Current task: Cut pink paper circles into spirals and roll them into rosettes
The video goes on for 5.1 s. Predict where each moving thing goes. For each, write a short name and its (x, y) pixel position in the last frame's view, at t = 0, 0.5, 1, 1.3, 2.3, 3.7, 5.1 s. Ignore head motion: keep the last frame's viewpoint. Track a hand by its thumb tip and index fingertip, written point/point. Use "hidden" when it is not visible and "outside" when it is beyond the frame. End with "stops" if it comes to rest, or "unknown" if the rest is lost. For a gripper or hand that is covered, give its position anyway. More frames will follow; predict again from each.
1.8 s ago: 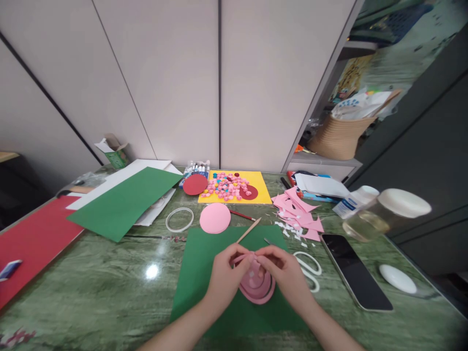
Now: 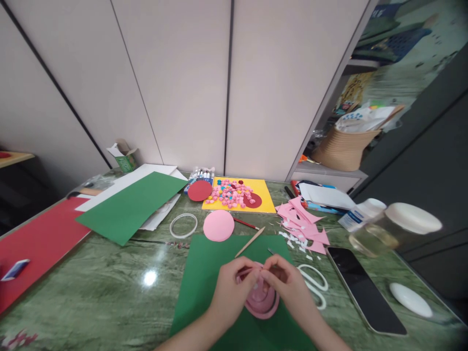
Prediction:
left hand: (261, 271)/(263, 274) (261, 270)/(263, 274) (263, 272)/(266, 278) (264, 274)/(267, 273) (264, 280)/(263, 275) (271, 292)/(268, 291) (269, 288)/(267, 293)
right hand: (259, 270)/(265, 274) (258, 274)/(266, 276) (259, 274)/(259, 269) (263, 268)/(262, 267) (260, 276)/(266, 279) (263, 287)/(277, 286) (265, 293)/(274, 283)

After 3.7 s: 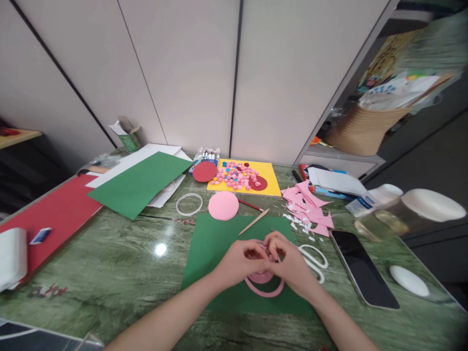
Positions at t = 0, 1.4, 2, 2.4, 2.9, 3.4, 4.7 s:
pink paper spiral: (263, 277) (263, 276) (261, 270) stops
left hand: (273, 266)/(270, 265) (271, 263)/(269, 266) (266, 247)/(264, 254) (264, 244)/(266, 252) (262, 246)/(264, 238) (269, 255)/(268, 244) (264, 256)/(263, 244)
right hand: (265, 261)/(279, 261) (267, 267)/(276, 259) (261, 250)/(264, 248) (264, 247)/(258, 240) (266, 245)/(261, 244) (266, 250)/(265, 254) (263, 253)/(260, 253)

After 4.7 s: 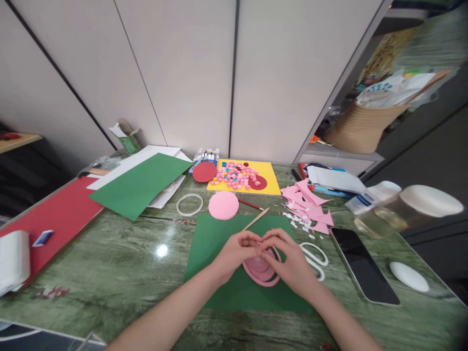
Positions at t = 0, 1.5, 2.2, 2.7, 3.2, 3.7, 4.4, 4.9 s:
left hand: (264, 254)/(263, 243) (268, 251)/(262, 242) (266, 251)/(260, 239) (270, 255)/(266, 244) (266, 249)/(260, 238) (269, 253)/(263, 240) (272, 262)/(268, 249) (265, 250)/(260, 237)
right hand: (263, 251)/(261, 251) (265, 250)/(260, 248) (265, 248)/(256, 244) (263, 251)/(266, 256) (263, 248)/(262, 249) (264, 248)/(258, 248) (266, 256)/(269, 260) (263, 249)/(259, 248)

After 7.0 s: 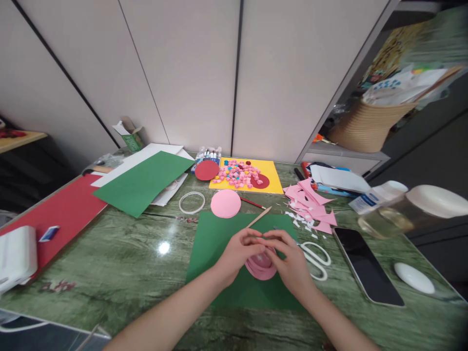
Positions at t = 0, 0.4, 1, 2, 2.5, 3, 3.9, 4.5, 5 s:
left hand: (268, 248)/(262, 237) (273, 254)/(266, 242) (269, 248)/(261, 239) (272, 253)/(265, 241) (272, 255)/(266, 243) (268, 249)/(261, 238) (274, 258)/(268, 246) (266, 248)/(260, 237) (270, 252)/(266, 242)
right hand: (266, 246)/(257, 242) (265, 248)/(267, 254) (266, 247)/(263, 249) (266, 248)/(269, 254) (266, 251)/(266, 254) (266, 247)/(255, 242) (267, 251)/(271, 257) (265, 246)/(258, 244) (265, 248)/(266, 253)

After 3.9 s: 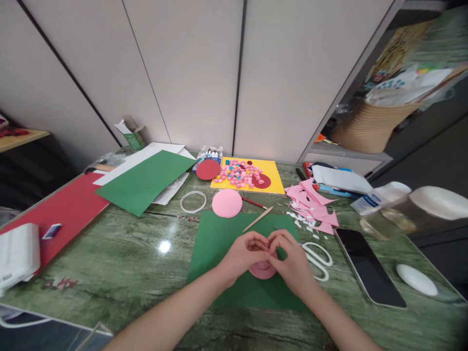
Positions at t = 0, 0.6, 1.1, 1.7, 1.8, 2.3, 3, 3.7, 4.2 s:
left hand: (276, 257)/(270, 246) (268, 248)/(262, 236) (272, 252)/(267, 242) (271, 249)/(264, 239) (269, 245)/(262, 236) (270, 249)/(264, 238) (276, 256)/(269, 245) (269, 247)/(262, 236) (273, 250)/(265, 238)
right hand: (269, 250)/(273, 257) (267, 246)/(260, 244) (267, 248)/(268, 253) (267, 248)/(268, 250) (268, 246)/(266, 247) (267, 246)/(261, 245) (269, 250)/(272, 257) (268, 247)/(258, 242) (269, 246)/(268, 251)

